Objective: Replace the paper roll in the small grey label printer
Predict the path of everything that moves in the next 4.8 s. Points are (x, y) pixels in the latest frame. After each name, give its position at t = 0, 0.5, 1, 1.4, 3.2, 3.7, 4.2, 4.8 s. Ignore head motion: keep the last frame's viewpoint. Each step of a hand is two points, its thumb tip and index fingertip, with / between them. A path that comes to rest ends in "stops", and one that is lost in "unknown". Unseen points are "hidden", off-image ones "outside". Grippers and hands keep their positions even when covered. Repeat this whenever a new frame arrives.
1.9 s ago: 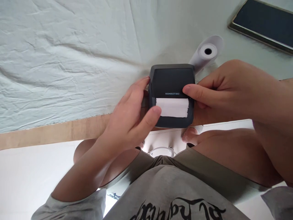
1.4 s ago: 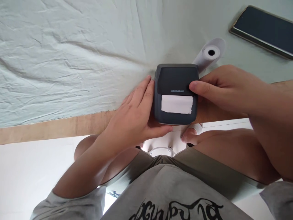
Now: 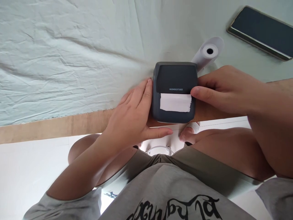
thin white paper roll with wide black core: (176, 103) (176, 103) (176, 103) (176, 103) hidden (256, 32) (265, 36) (265, 36)
left hand: (173, 134)/(159, 79) (175, 128)/(161, 84) (172, 124)/(161, 84) (161, 109)/(155, 81) (159, 110)/(159, 82) (159, 108)/(160, 82) (160, 107)/(159, 82) (161, 105)/(157, 82)
right hand: (180, 89)/(199, 99) (190, 96)/(194, 95) (192, 93)/(195, 97) (182, 88)/(220, 81) unknown

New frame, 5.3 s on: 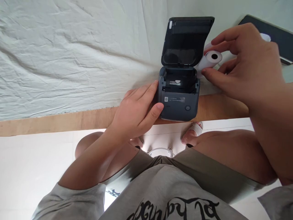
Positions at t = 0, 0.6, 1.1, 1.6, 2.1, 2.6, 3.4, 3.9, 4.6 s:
thick white paper roll with small core: (209, 61) (209, 64) (212, 68) (208, 69) (208, 65) (221, 53) (181, 73) (176, 88) (178, 96)
left hand: (164, 103)/(159, 81) (163, 103)/(160, 82) (163, 103)/(158, 81) (164, 103)/(162, 82) (164, 103)/(162, 83) (165, 104)/(163, 81) (167, 108)/(161, 83) (162, 91)/(164, 79) (171, 100)/(170, 72)
right hand: (202, 71)/(205, 48) (198, 73)/(197, 66) (191, 85)/(204, 50) (194, 84)/(199, 56) (194, 79)/(194, 61) (209, 64)/(202, 27) (173, 77)/(179, 75) (178, 94)/(183, 98) (212, 55)/(212, 46)

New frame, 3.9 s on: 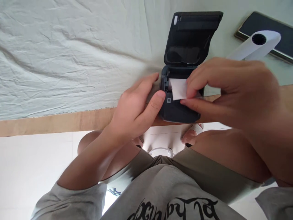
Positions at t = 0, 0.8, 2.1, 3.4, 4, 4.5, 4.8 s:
thick white paper roll with small core: (179, 89) (181, 96) (183, 102) stops
left hand: (166, 92)/(167, 78) (174, 101)/(173, 71) (179, 92)/(177, 77) (180, 111)/(170, 73) (175, 126)/(164, 78) (176, 125)/(163, 79) (178, 124)/(165, 80)
right hand: (181, 95)/(187, 99) (221, 52)/(220, 43) (185, 86)/(177, 70) (186, 84)/(176, 72) (191, 79)/(180, 66) (197, 87)/(185, 63) (193, 86)/(187, 61)

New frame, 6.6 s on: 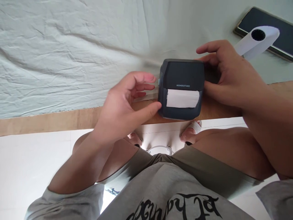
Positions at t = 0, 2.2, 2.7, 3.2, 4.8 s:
thick white paper roll with small core: (183, 99) (183, 99) (183, 99) (183, 99) (247, 28)
left hand: (157, 103)/(158, 83) (175, 118)/(166, 79) (166, 108)/(160, 80) (168, 105)/(162, 77) (167, 105)/(159, 76)

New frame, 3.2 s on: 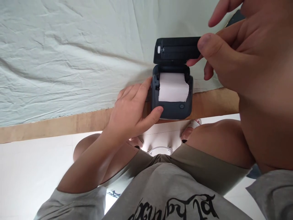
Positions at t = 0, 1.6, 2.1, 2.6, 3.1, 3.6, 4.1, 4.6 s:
thin white paper roll with wide black core: (241, 41) (241, 41) (241, 41) (236, 45) (237, 45) (233, 47) (203, 56) (174, 65)
thick white paper roll with small core: (173, 87) (224, 32) (204, 46) (202, 48) stops
right hand: (197, 34)/(199, 47) (186, 49)/(216, 42) (193, 65)/(198, 40) (218, 58)/(239, 13) (210, 58)/(227, 34) (209, 59)/(223, 36) (188, 75)/(187, 62) (178, 70)/(179, 68)

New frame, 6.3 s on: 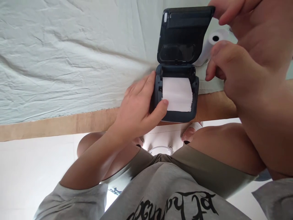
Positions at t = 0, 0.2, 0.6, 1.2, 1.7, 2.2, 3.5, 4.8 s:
thin white paper roll with wide black core: (177, 94) (178, 94) (178, 102) stops
left hand: (167, 102)/(163, 72) (167, 102)/(164, 74) (166, 100)/(165, 75) (171, 72)/(166, 85) (168, 77)/(163, 81) (168, 79)/(164, 82) (171, 79)/(166, 96) (172, 125)/(157, 78)

